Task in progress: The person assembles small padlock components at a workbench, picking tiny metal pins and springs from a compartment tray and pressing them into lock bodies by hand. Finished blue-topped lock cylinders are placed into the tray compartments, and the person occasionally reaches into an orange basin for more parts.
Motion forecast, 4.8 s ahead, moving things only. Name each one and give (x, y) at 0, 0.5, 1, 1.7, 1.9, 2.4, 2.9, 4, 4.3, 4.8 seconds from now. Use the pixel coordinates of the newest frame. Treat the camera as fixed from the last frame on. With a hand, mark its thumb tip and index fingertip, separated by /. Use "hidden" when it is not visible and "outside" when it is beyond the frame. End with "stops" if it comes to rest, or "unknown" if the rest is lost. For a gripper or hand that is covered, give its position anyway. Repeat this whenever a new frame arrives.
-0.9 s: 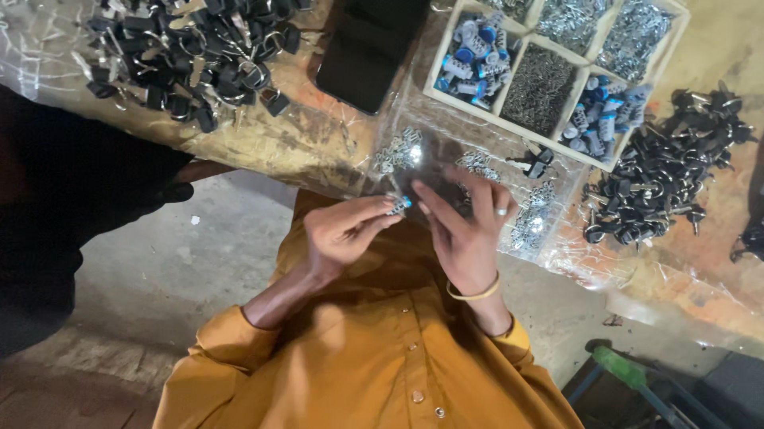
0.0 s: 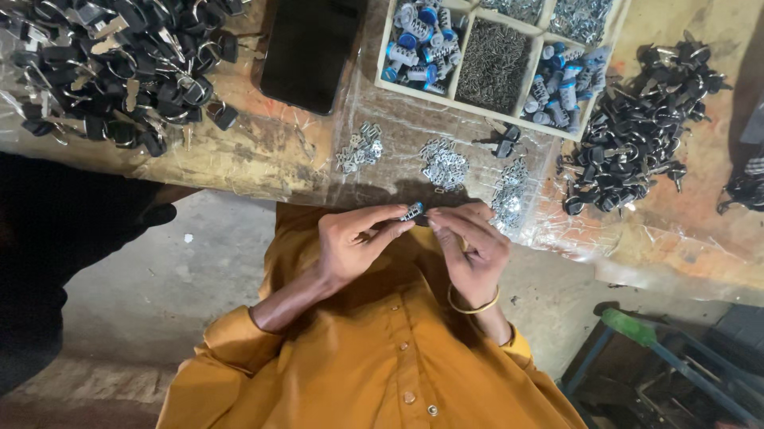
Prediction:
blue-topped lock cylinder: (413, 212) (420, 219) (413, 221) (414, 219) (413, 219) (416, 218) (421, 226) (418, 214) (422, 213) (362, 197)
left hand: (403, 225)/(402, 207) (411, 232)/(410, 220) (405, 234)/(401, 218) (404, 232)/(400, 216) (405, 232)/(401, 216) (408, 231)/(406, 214) (410, 237)/(411, 224) (410, 228)/(407, 211) (409, 226)/(409, 214) (354, 212)/(349, 195)
right hand: (436, 223)/(438, 213) (453, 224)/(456, 211) (455, 237)/(498, 203) (469, 238)/(476, 233) (466, 235)/(482, 221) (439, 241)/(442, 234) (440, 240)/(444, 222) (443, 242)/(445, 233) (427, 226)/(437, 220) (381, 197)/(386, 168)

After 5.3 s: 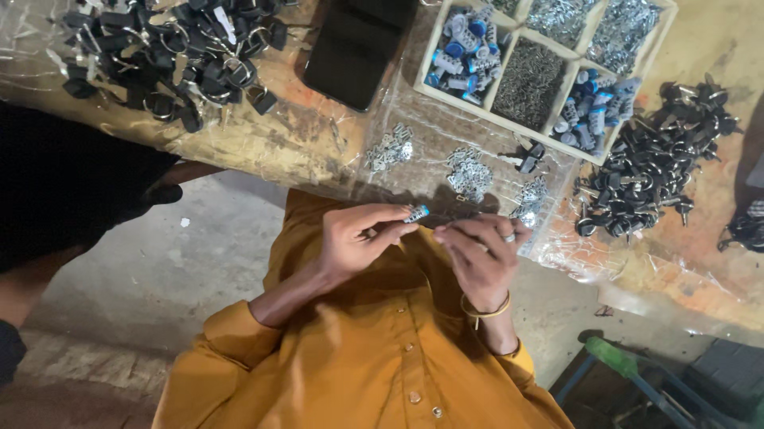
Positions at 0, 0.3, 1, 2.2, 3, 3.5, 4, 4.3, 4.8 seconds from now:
blue-topped lock cylinder: (417, 214) (431, 217) (422, 220) (432, 225) (437, 226) (446, 230) (517, 48) outside outside
small bunch of black-headed keys: (529, 156) (529, 156) (529, 156) (529, 156) (514, 231) (474, 231) outside (659, 122) (607, 183)
left hand: (404, 226)/(404, 209) (421, 231)/(420, 215) (411, 232)/(410, 215) (416, 238)/(422, 227) (430, 223)/(445, 214) (445, 238)/(444, 218) (451, 226)/(451, 208) (450, 235)/(452, 218) (498, 187)/(515, 174)
right hand: (441, 236)/(443, 230) (452, 233)/(453, 215) (442, 230)/(461, 210) (429, 242)/(446, 218) (498, 235)/(511, 219) (458, 237)/(466, 224) outside (624, 130)/(635, 109) (595, 168)/(607, 167)

